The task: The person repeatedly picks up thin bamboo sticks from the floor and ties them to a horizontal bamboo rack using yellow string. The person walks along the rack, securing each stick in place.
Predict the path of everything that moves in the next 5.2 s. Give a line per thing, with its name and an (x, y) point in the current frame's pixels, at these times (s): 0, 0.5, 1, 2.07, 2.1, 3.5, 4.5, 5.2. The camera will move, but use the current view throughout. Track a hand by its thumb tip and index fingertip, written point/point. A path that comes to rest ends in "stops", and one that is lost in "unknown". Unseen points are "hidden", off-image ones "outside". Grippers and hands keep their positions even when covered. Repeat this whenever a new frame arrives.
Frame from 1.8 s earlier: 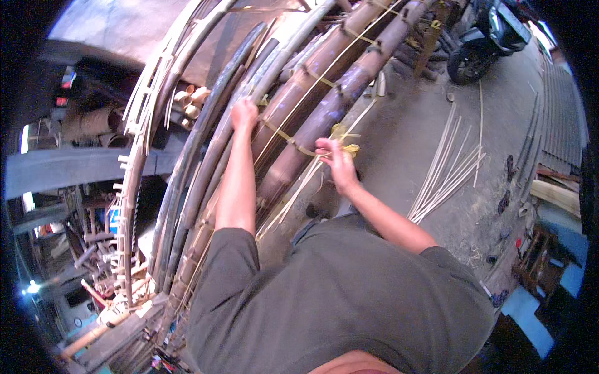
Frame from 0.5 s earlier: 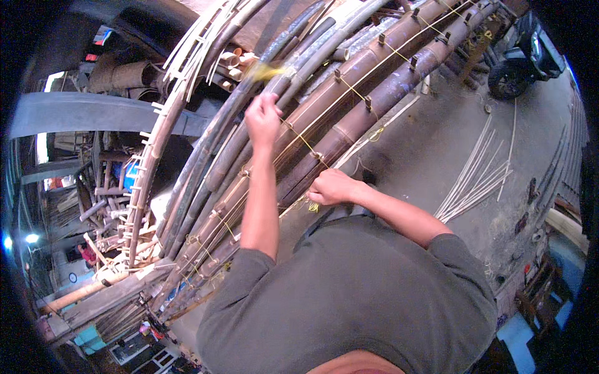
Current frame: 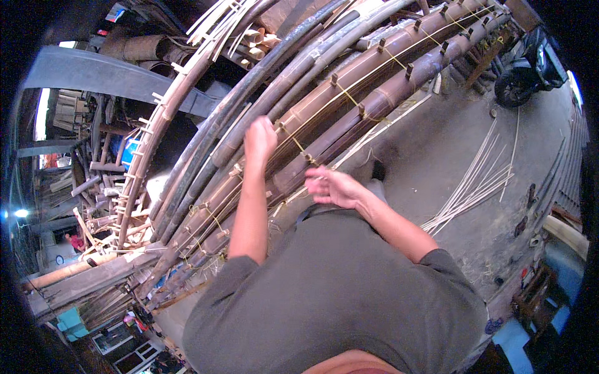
yellow string bundle: (309, 87) (306, 154) (304, 217) (206, 214) (210, 215) hidden hidden hidden
yellow string bundle: (299, 154) (243, 160) (228, 144) hidden hidden (167, 227) (172, 195) (186, 218)
left hand: (277, 121)/(274, 121) (292, 132)/(291, 132) (264, 105)/(273, 108) (251, 177)/(252, 172) (250, 177)/(250, 173) (225, 211)/(226, 205) (196, 187)/(197, 186) (202, 236)/(206, 232)
right hand: (320, 168)/(309, 176) (264, 111)/(284, 109) (302, 197)/(316, 198) (215, 169)/(230, 164) (212, 170)/(228, 169) (185, 200)/(198, 190) (251, 240)/(240, 243) (164, 226)/(178, 234)

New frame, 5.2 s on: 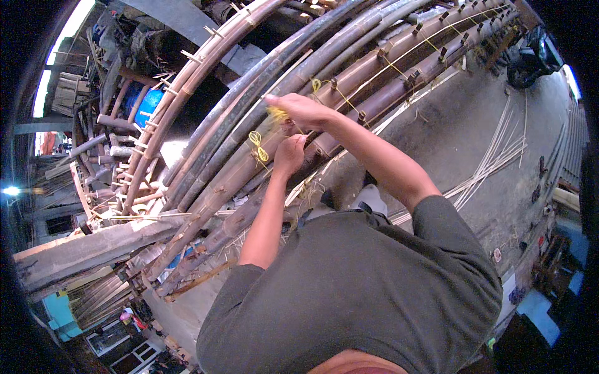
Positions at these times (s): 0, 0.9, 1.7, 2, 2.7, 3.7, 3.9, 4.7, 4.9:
thin bamboo stick: hidden hidden hidden hidden hidden (494, 176) (494, 176) (482, 179) (495, 177)
yellow string bundle: (277, 114) hidden (279, 241) (288, 221) (526, 171) hidden hidden hidden hidden
yellow string bundle: (257, 146) hidden hidden (224, 106) hidden hidden hidden hidden hidden
left hand: (305, 137)/(305, 136) (249, 134)/(249, 137) (272, 168)/(276, 166) (236, 121)/(245, 120) (371, 85)/(367, 76) (510, 141)/(510, 141) (498, 161)/(497, 163) (485, 193)/(485, 188) (478, 196)/(477, 191)
right hand: (269, 99)/(280, 121) (287, 200)/(282, 206) (270, 233)/(286, 230) (280, 214)/(290, 212) (526, 236)/(532, 204) unknown

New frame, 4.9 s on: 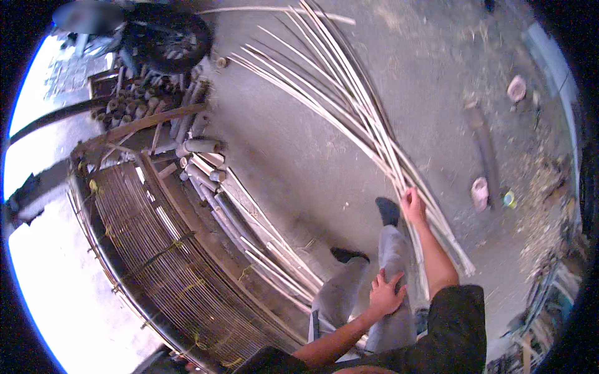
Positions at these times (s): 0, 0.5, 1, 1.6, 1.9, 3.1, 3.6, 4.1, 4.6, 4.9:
thin bamboo stick: (386, 140) (285, 189) (154, 322) outside (186, 354) (283, 293) (280, 267) (280, 267) hidden hidden
thin bamboo stick: hidden hidden hidden hidden hidden hidden (387, 149) (401, 115) hidden outside
left hand: (405, 288)/(401, 272) (315, 286)/(317, 276) unknown
right hand: (404, 196)/(408, 191) (270, 251)/(278, 241) (172, 369)/(177, 358) outside outside (290, 286)/(294, 274) (404, 172)/(407, 170) (421, 182)/(426, 179) (104, 314)/(105, 304) (142, 357)/(145, 357)

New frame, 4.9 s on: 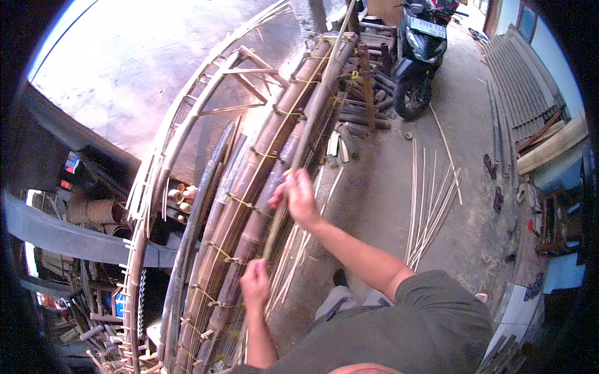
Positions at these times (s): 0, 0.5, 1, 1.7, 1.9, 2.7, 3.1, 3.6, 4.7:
thin bamboo stick: (295, 168) (241, 215) (255, 173) (266, 198) (269, 194) stops
yellow string bundle: (354, 75) (354, 75) (354, 75) (354, 75) (349, 72) (334, 62) (283, 63) hidden hidden
yellow string bundle: hidden hidden hidden hidden hidden (303, 90) (343, 92) (361, 88) hidden
yellow string bundle: hidden hidden hidden (352, 51) (352, 51) (352, 51) (352, 51) (354, 59) (354, 33)
left hand: (261, 262)/(264, 262) (200, 284)/(197, 288) (302, 88)/(298, 87) (315, 71)/(313, 74) (316, 73)/(314, 77) (318, 67)/(318, 69) (287, 63)/(287, 67) (332, 42)/(329, 44) (352, 48)/(356, 51)
right hand: (291, 176)/(286, 178) (314, 190)/(311, 195) (384, 133)/(381, 137) (351, 85)/(350, 90) (339, 71)/(335, 76) (324, 58)/(330, 63) (343, 76)/(350, 80) (352, 67)/(352, 70) (360, 42)/(359, 44)

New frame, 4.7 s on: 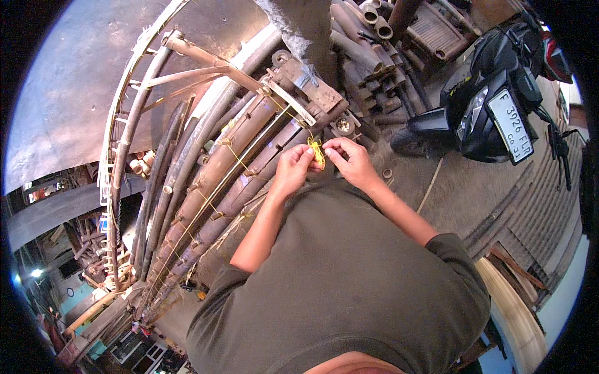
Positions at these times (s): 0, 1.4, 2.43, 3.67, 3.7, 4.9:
yellow string bundle: (316, 152) (270, 136) (240, 320) (288, 287) (291, 282) (270, 316)
left hand: (313, 150)/(319, 154) (236, 142)/(239, 140) (217, 372)/(211, 373) (277, 286)/(273, 277) (278, 287)/(276, 279) (278, 303)/(281, 299)
right hand: (330, 152)/(330, 149) (519, 176)/(517, 172) (274, 248)/(286, 234) (302, 263)/(313, 257) (308, 249)/(319, 244) (278, 305)/(276, 301)

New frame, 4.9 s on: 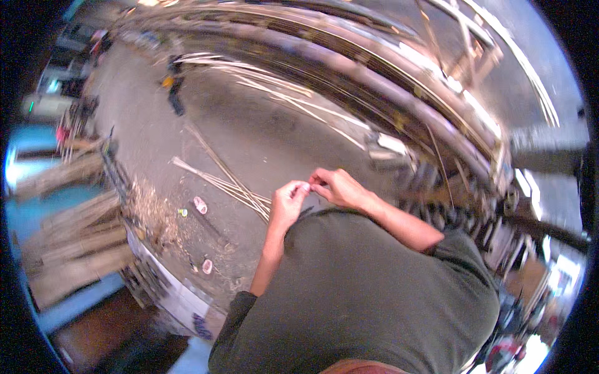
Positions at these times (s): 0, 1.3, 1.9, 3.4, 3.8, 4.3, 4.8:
left hand: (305, 187)/(307, 187) (142, 104)/(146, 106) (120, 84)/(121, 85) (136, 65)/(138, 66) (175, 56)/(176, 58) (203, 65)/(203, 65) (251, 91)/(250, 90)
right hand: (313, 188)/(313, 183) (128, 77)/(126, 77) (125, 47)/(128, 43) (131, 62)/(133, 63) (142, 85)/(144, 88) (163, 114)/(165, 119) (200, 161)/(200, 157)

